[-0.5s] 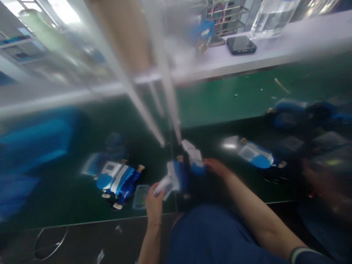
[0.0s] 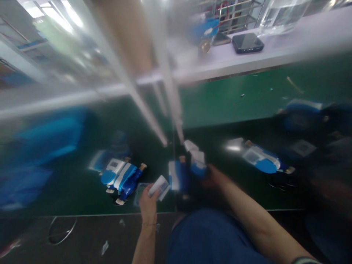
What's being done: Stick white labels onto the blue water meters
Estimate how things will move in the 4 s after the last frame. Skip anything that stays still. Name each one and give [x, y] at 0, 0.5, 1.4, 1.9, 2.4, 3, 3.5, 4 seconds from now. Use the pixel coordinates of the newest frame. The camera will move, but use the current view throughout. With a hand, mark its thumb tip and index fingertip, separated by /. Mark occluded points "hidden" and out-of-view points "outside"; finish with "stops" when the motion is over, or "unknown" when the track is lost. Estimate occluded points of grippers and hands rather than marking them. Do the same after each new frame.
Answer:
small white label sheet: [159, 188] [164, 183] [202, 135] [197, 135] stops
curled white label strip: [192, 148] [192, 148] [192, 148] [192, 148] [200, 154] [211, 171] [206, 177] [203, 180]
blue meter cover: [199, 166] [209, 169] [227, 172] [227, 169] stops
left hand: [157, 189]/[153, 185] [163, 186]/[157, 178] [198, 136]/[200, 132] [191, 140]/[188, 139] [192, 142]/[191, 144] [204, 154]/[203, 159] [200, 175]/[201, 169] [198, 177]/[197, 176]

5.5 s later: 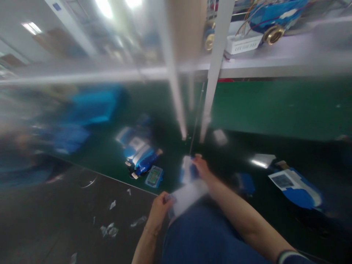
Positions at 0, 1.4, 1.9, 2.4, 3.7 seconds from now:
curled white label strip: [187, 197] [210, 147] [210, 151] stops
glossy white label sheet: [263, 161] hidden [244, 151] hidden [210, 173]
left hand: [174, 199]/[172, 200] [209, 138]/[206, 138] [210, 156]/[206, 149] [214, 166]/[213, 162] [213, 174]/[211, 168]

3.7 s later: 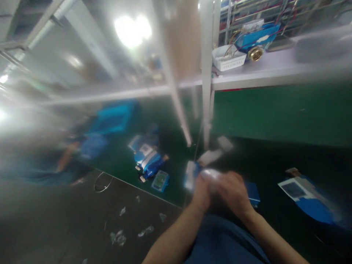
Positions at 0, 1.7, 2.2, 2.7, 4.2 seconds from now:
glossy white label sheet: [211, 177] [203, 187] [204, 186] [205, 184] [213, 175]
left hand: [213, 177]/[213, 173] [197, 185]/[197, 182] unknown
right hand: [221, 184]/[217, 184] [248, 188]/[246, 191] [242, 190]/[244, 181] [267, 209]/[251, 194] [211, 176]/[215, 176]

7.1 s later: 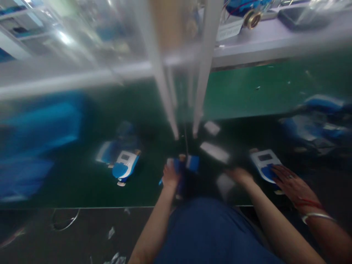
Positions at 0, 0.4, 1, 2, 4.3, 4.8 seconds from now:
glossy white label sheet: hidden [224, 185] [211, 185] [190, 177] [184, 188] [184, 188]
left hand: [180, 173]/[172, 160] [189, 178]/[187, 168] [199, 187]/[195, 168] [193, 178]/[193, 171] [181, 179]/[183, 180] [182, 179]/[184, 180]

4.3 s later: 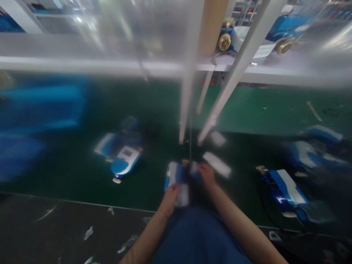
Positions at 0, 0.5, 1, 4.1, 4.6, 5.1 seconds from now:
right hand: [198, 168]/[197, 167] [198, 166]/[196, 167] [196, 165]/[200, 160] outside outside [242, 195]/[242, 190]

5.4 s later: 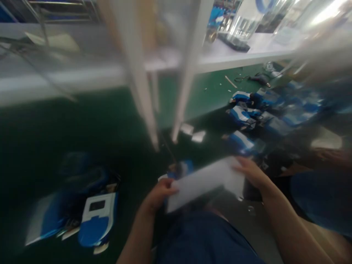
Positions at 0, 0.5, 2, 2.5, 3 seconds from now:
long white label sheet: [205, 182] [217, 187] [186, 214] [181, 218] [180, 217]
left hand: [179, 190]/[179, 188] [188, 200]/[189, 197] [175, 225]/[176, 226] [171, 225]/[171, 224] [169, 226]/[169, 225]
right hand: [233, 165]/[230, 160] [241, 170]/[243, 163] [173, 172]/[172, 172] unknown

